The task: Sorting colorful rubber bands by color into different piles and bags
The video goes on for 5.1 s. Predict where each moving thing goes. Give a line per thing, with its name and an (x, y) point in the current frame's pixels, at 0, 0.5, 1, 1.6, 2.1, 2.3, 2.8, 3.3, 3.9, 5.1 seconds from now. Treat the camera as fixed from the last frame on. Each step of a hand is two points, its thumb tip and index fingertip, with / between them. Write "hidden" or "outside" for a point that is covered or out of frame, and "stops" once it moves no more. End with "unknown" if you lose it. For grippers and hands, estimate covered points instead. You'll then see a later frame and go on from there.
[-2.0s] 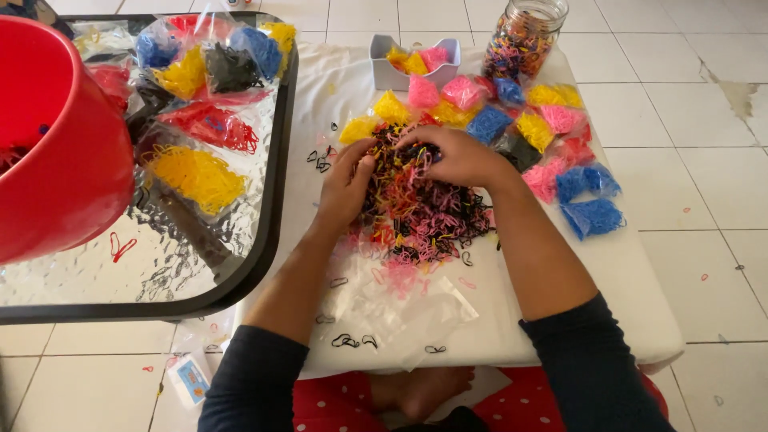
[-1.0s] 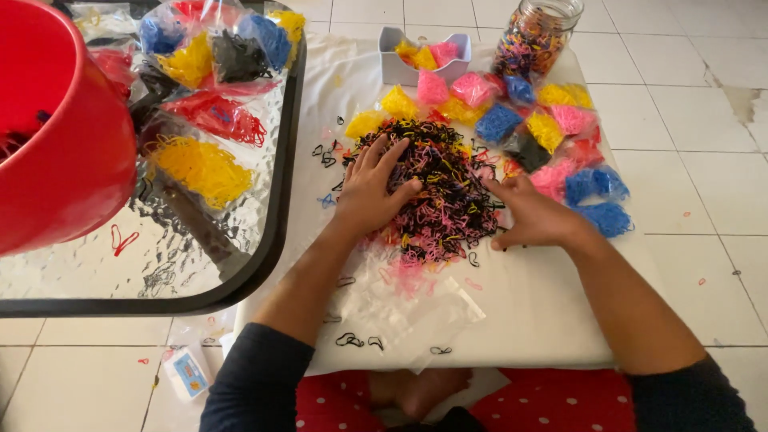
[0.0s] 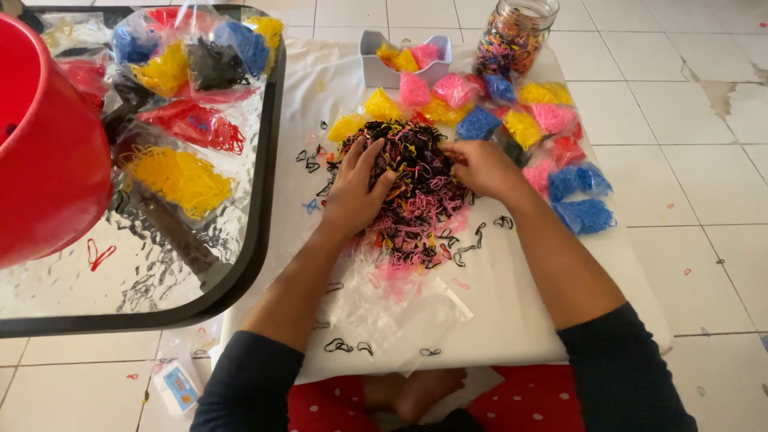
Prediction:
pile of mixed-color rubber bands: (410, 190) (407, 190) (406, 187) (396, 183) (406, 186) (401, 186) (403, 187) (405, 186) (405, 185) (410, 179)
left hand: (394, 172)/(382, 139) (394, 172)/(384, 141) (393, 173)/(383, 141) (392, 172)/(381, 141) (390, 171)/(382, 143) (392, 172)/(384, 145) (418, 194)/(397, 138) (406, 176)/(373, 135) (385, 168)/(383, 155) (343, 147)/(349, 138)
right hand: (459, 171)/(446, 156) (447, 196)/(456, 159) (457, 178)/(444, 150) (408, 193)/(399, 170) (426, 172)/(418, 139) (417, 171)/(410, 153) (408, 164)/(398, 145) (426, 140)/(421, 120) (434, 147)/(426, 137) (382, 237)/(357, 199)

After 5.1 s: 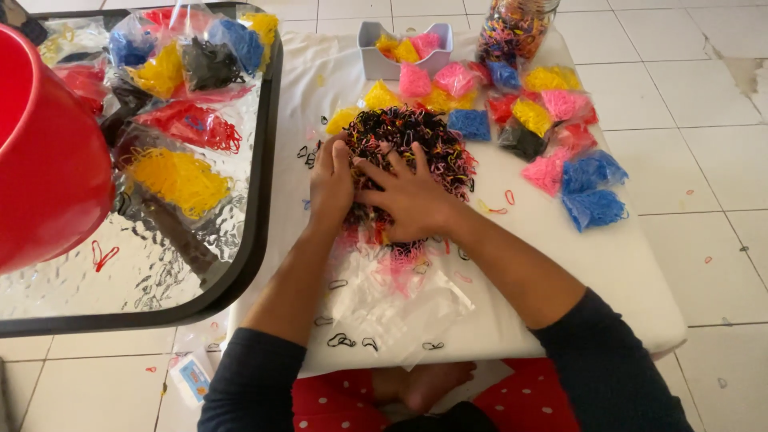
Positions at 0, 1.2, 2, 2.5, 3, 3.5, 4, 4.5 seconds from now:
yellow rubber band: hidden hidden hidden hidden hidden (403, 154) (405, 160) (477, 175)
left hand: (339, 141)/(346, 132) (386, 174)/(365, 135) (403, 170)/(388, 145) (410, 174)/(396, 146) (410, 175)/(397, 148) (408, 166)/(398, 158) (404, 169)/(396, 169) (429, 198)/(425, 186)
right hand: (381, 231)/(355, 193) (396, 166)/(396, 116) (416, 165)/(409, 153) (411, 150)/(405, 150) (418, 146)/(416, 141) (406, 158)/(401, 155) (411, 162)/(413, 158) (477, 183)/(479, 179)

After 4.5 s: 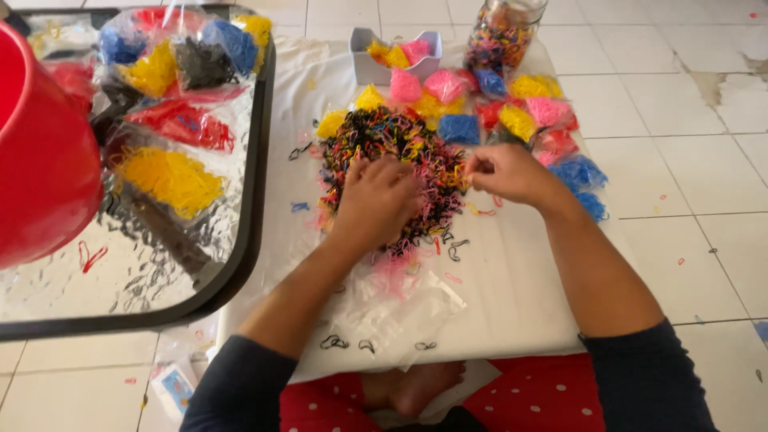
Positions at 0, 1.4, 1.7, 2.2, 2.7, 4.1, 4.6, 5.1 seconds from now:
pile of mixed-color rubber bands: (396, 175) (391, 165) (395, 163) (392, 170) (374, 171) (386, 165) stops
empty clear plastic bags: (392, 302) (392, 302) (392, 302) (374, 292) (366, 279) stops
left hand: (422, 202)/(417, 191) (422, 216)/(427, 215) (401, 258)/(404, 216) (356, 313)/(358, 296) (384, 332)/(386, 279) (297, 204)/(290, 185) (329, 235)/(323, 227) (348, 264)/(347, 248)
right hand: (467, 188)/(468, 184) (440, 215)/(426, 199) (457, 252)/(439, 241) (396, 299)/(375, 282) (374, 181)/(360, 166) (412, 281)/(407, 262) (428, 287)/(432, 271) (388, 254)/(389, 248)

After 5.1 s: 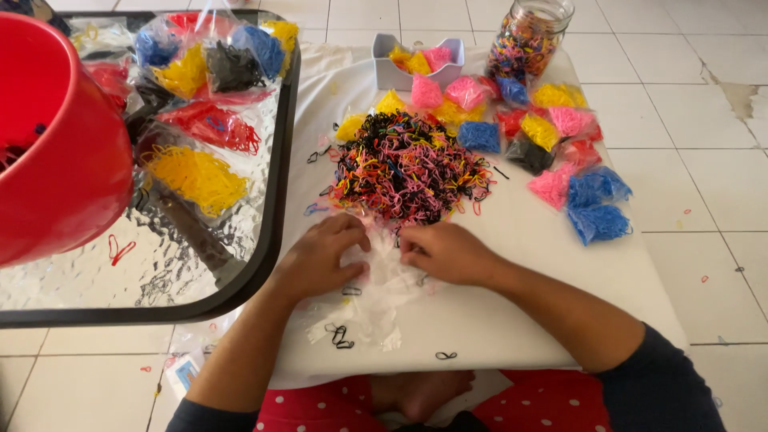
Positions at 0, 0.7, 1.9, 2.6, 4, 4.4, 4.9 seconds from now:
empty clear plastic bags: (378, 280) (371, 274) (363, 283) (360, 283) (379, 292) stops
left hand: (363, 266)/(363, 250) (382, 256)/(378, 224) (319, 258)/(316, 274) (314, 271)/(323, 266) (392, 179)/(388, 131) (401, 181)/(401, 155) (408, 186)/(408, 161)
right hand: (403, 258)/(404, 252) (384, 240)/(386, 234) (396, 245)/(395, 227) (374, 314)/(370, 305) (412, 151)/(400, 113) (421, 149)/(410, 144) (421, 152)/(420, 146)

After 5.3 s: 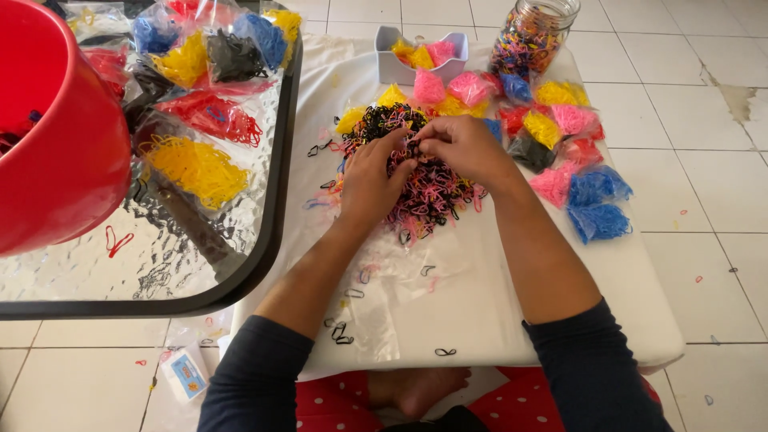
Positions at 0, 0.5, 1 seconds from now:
left hand: (413, 162)/(405, 133) (405, 155)/(404, 150) (399, 155)/(397, 151)
right hand: (423, 146)/(413, 142) (426, 142)/(419, 140) (440, 122)/(430, 117)

